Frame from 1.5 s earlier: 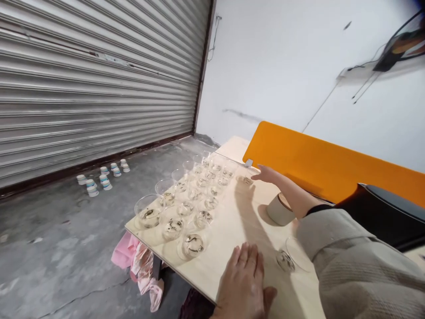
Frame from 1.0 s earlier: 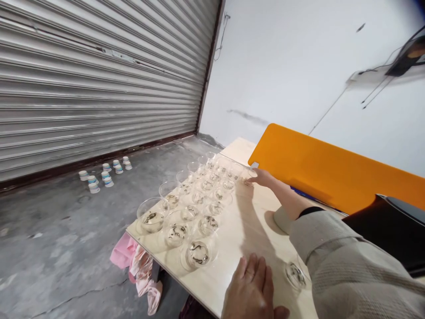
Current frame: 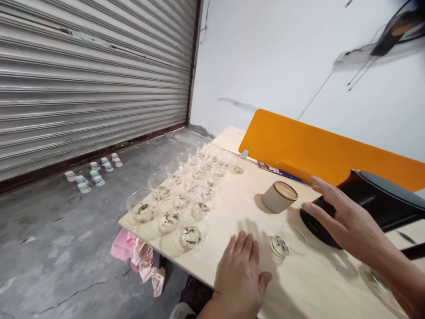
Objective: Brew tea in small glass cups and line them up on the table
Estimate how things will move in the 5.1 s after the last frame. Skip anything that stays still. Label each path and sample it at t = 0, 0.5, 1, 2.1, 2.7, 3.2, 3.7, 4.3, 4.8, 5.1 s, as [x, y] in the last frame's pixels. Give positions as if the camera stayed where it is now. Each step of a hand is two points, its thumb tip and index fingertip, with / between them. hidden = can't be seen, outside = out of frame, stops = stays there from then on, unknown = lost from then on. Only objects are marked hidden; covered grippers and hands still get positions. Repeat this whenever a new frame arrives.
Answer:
small clear cup with tea: [287, 243] [287, 243] [287, 243] [287, 243] [279, 237] [248, 189] [236, 177] stops
left hand: [273, 275]/[258, 241] [272, 275]/[259, 242] [268, 272]/[258, 240] [272, 278]/[258, 242] [274, 277]/[259, 243] [275, 278]/[260, 244] [269, 276]/[260, 245] [273, 279]/[260, 245] [267, 276]/[258, 246] [264, 278]/[257, 250]
right hand: [304, 201]/[308, 178] [259, 170]/[261, 163] [248, 168]/[245, 170] [293, 190]/[295, 176] [274, 243]/[282, 228] [244, 193]/[252, 185] [232, 180]/[240, 175] [232, 180]/[240, 175] [241, 202]/[251, 187] outside/[350, 289]

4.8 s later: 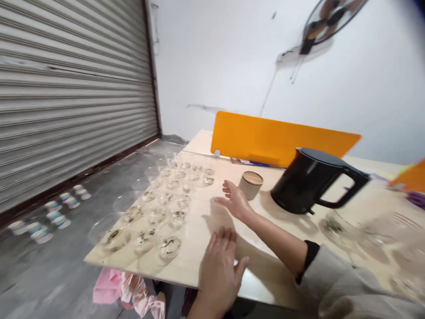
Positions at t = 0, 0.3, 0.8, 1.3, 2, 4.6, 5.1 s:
small clear cup: hidden hidden hidden outside outside [293, 278] [270, 248]
left hand: [246, 256]/[236, 233] [244, 260]/[236, 237] [238, 262]/[232, 240] [238, 263]/[231, 239] [265, 279]/[257, 242] [288, 281]/[265, 243] [266, 248]/[253, 225]
right hand: [215, 198]/[223, 181] [311, 263]/[303, 243] outside outside outside/[404, 307] unknown

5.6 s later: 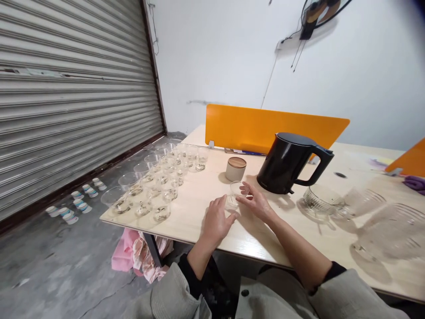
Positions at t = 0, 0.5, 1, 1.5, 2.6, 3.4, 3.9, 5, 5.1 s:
beige ceramic tea canister: [235, 170] [235, 170] [235, 170] [240, 168] [238, 223] [243, 223] stops
round wooden lid: [237, 162] [237, 162] [237, 162] [243, 160] [241, 216] [275, 207] [277, 226] stops
left hand: [234, 213]/[227, 195] [234, 215]/[228, 196] [233, 214]/[228, 195] [233, 213]/[229, 196] [252, 239]/[236, 201] [251, 241]/[236, 203] stops
right hand: [236, 196]/[240, 182] [251, 195]/[256, 177] [238, 165]/[245, 153] [236, 163]/[244, 153] [232, 227]/[241, 197] [266, 210]/[272, 191] [303, 220]/[313, 206] unknown

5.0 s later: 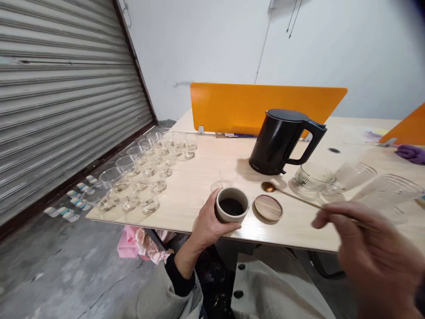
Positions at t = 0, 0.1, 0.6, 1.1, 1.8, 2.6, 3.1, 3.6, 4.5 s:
long golden spoon: hidden [267, 206] [246, 210] [252, 196] [258, 181] [245, 167] [248, 169] hidden hidden
left hand: [240, 225]/[223, 188] [240, 225]/[223, 188] [239, 225]/[224, 188] [241, 226]/[224, 188] [241, 226]/[225, 188] [241, 227]/[225, 188] [241, 226]/[225, 188] [239, 225]/[225, 190] [244, 232]/[229, 192]

